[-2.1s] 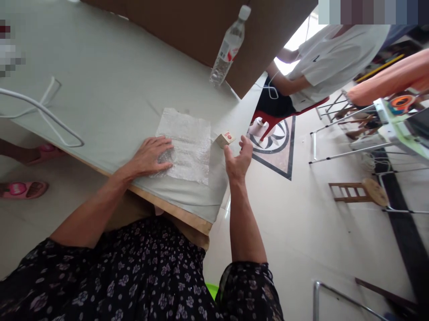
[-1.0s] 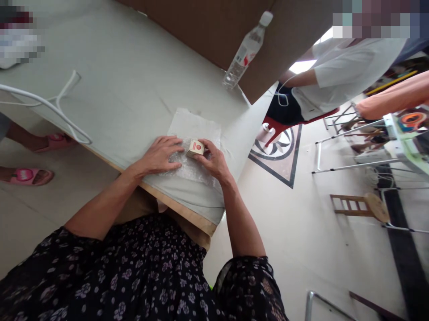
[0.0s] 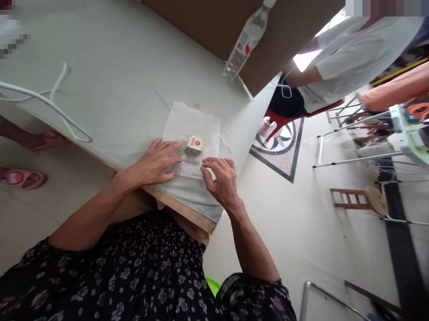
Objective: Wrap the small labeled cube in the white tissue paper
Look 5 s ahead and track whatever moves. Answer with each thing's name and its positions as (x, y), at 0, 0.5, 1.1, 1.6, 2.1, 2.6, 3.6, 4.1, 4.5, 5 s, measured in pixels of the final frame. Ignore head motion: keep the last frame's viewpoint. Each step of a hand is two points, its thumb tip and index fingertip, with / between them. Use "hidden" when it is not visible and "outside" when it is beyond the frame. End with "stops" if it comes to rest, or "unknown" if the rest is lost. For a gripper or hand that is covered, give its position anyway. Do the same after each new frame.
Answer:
white tissue paper: (192, 140) (195, 130) (197, 129) (198, 133) (198, 133) (195, 133) (206, 137) (209, 141) (206, 137) (204, 133)
left hand: (172, 171)/(180, 165) (190, 154)/(189, 139) (196, 140)/(189, 142) (192, 143)/(189, 143) (183, 139)/(184, 135) (172, 138)/(161, 132) (185, 146)/(194, 149) (195, 146)/(197, 146) stops
right hand: (202, 166)/(200, 168) (202, 150)/(202, 153) (199, 139)/(202, 146) (201, 142)/(202, 140) (193, 151)/(189, 148) (184, 150)/(186, 146) (198, 157)/(192, 137) (218, 154)/(225, 151) (206, 146)/(220, 133) (203, 137)/(215, 123)

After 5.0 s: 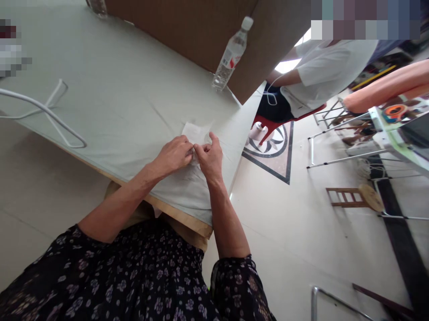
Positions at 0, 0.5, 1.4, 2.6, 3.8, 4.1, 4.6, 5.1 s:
white tissue paper: (196, 140) (192, 137) (191, 136) (189, 147) (194, 151) (192, 157) (192, 152) (191, 151)
left hand: (188, 152)/(189, 154) (190, 152)/(189, 141) (187, 157)/(197, 145) (186, 156)/(187, 136) (191, 156)/(190, 148) (189, 159)/(189, 149) (189, 157)/(187, 147) (184, 163)/(188, 147)
right hand: (195, 143)/(206, 130) (196, 156)/(193, 134) (185, 136)/(193, 132) (192, 148)/(191, 150) (191, 161)/(196, 142) (189, 167)/(198, 147) (188, 164)/(196, 142) (188, 163)/(194, 141)

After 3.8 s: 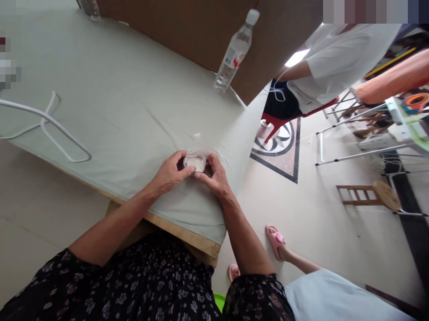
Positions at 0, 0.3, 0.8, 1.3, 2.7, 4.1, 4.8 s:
small cream cube with red label: (196, 165) (195, 170) (194, 165) (193, 165) (192, 167) (192, 172) (192, 174)
white tissue paper: (196, 161) (195, 167) (194, 161) (193, 161) (192, 164) (192, 170) (193, 172)
left hand: (193, 167)/(192, 157) (191, 170)/(190, 159) (191, 168)/(189, 157) (186, 174)/(189, 155) (189, 176)/(188, 160) (191, 181)/(190, 166) (192, 182)/(192, 166)
right hand: (193, 173)/(198, 151) (191, 179)/(200, 155) (190, 175)/(198, 150) (190, 175)/(196, 149) (192, 177)/(206, 147) (217, 156)/(213, 142) (215, 165)/(211, 158)

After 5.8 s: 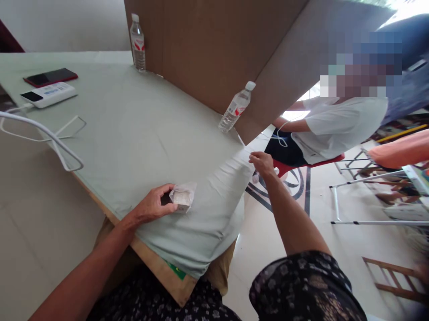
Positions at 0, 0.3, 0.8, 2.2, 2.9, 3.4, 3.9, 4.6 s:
small cream cube with red label: (182, 199) (181, 197) (181, 199) (180, 191) (181, 192) (180, 192) (180, 190) (176, 185)
white tissue paper: (183, 197) (182, 194) (181, 195) (181, 190) (182, 193) (180, 192) (180, 190) (176, 184)
left hand: (177, 205)/(182, 192) (176, 205)/(180, 191) (178, 200)/(180, 188) (179, 195)/(177, 183) (179, 195)/(180, 183) (179, 195)/(179, 182) (174, 197)/(175, 171) (171, 194)/(167, 167)
right hand: (247, 155)/(247, 159) (220, 185)/(218, 181) (181, 201)/(184, 175) (181, 178)/(177, 176) (195, 192)/(190, 181) (189, 197)/(186, 183) (177, 201)/(180, 170) (182, 189)/(181, 177)

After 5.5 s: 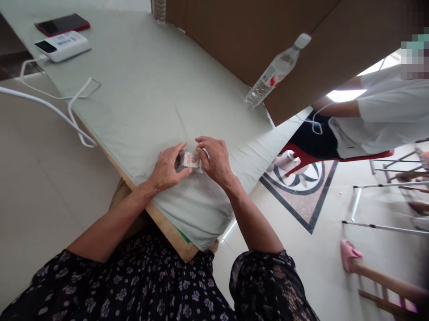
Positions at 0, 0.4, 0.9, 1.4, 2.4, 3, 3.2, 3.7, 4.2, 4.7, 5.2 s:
small cream cube with red label: (191, 160) (192, 163) (191, 165) (192, 164) (192, 163) (185, 151) (185, 151) (185, 151) (184, 152) (230, 147) (230, 147)
white tissue paper: (191, 160) (193, 159) (194, 149) (193, 148) (195, 150) (187, 138) (188, 138) (183, 151) stops
left hand: (188, 169)/(187, 144) (188, 170)/(189, 142) (192, 170)/(190, 150) (189, 168)/(188, 144) (177, 156)/(176, 157) (150, 137)/(148, 127) (167, 142)/(172, 132) (169, 156)/(170, 161) (176, 175)/(177, 149) (177, 176)/(178, 152) (175, 172)/(179, 152)
right hand: (198, 147)/(194, 151) (199, 123)/(196, 128) (196, 100)/(195, 105) (190, 144)/(197, 148) (213, 149)/(211, 152) (221, 143)/(221, 136) (211, 141)/(208, 137) (194, 173)/(191, 178) (183, 161)/(182, 144) (227, 152)/(236, 139) (185, 168)/(187, 152)

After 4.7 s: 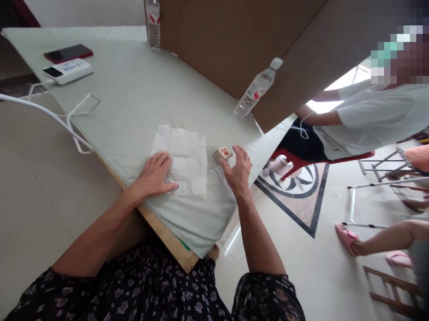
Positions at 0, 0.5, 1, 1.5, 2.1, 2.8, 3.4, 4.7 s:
small cream cube with red label: (223, 154) (223, 154) (223, 154) (180, 157) (179, 158) (179, 158) (179, 158) (179, 165)
white tissue paper: (180, 160) (180, 160) (180, 160) (180, 160) (180, 160) (177, 155) (180, 146) (179, 153)
left hand: (175, 183)/(174, 160) (173, 179)/(176, 160) (171, 183)/(172, 158) (171, 183)/(170, 155) (172, 184)/(172, 155) (160, 176)/(164, 177) (174, 155)/(170, 156) (174, 157)/(166, 160)
right hand: (221, 158)/(228, 146) (182, 175)/(183, 160) (220, 161)/(228, 149) (183, 165)/(181, 149) (178, 165)/(176, 150) (186, 188)/(181, 183) (189, 153)/(192, 156) (189, 159)/(193, 163)

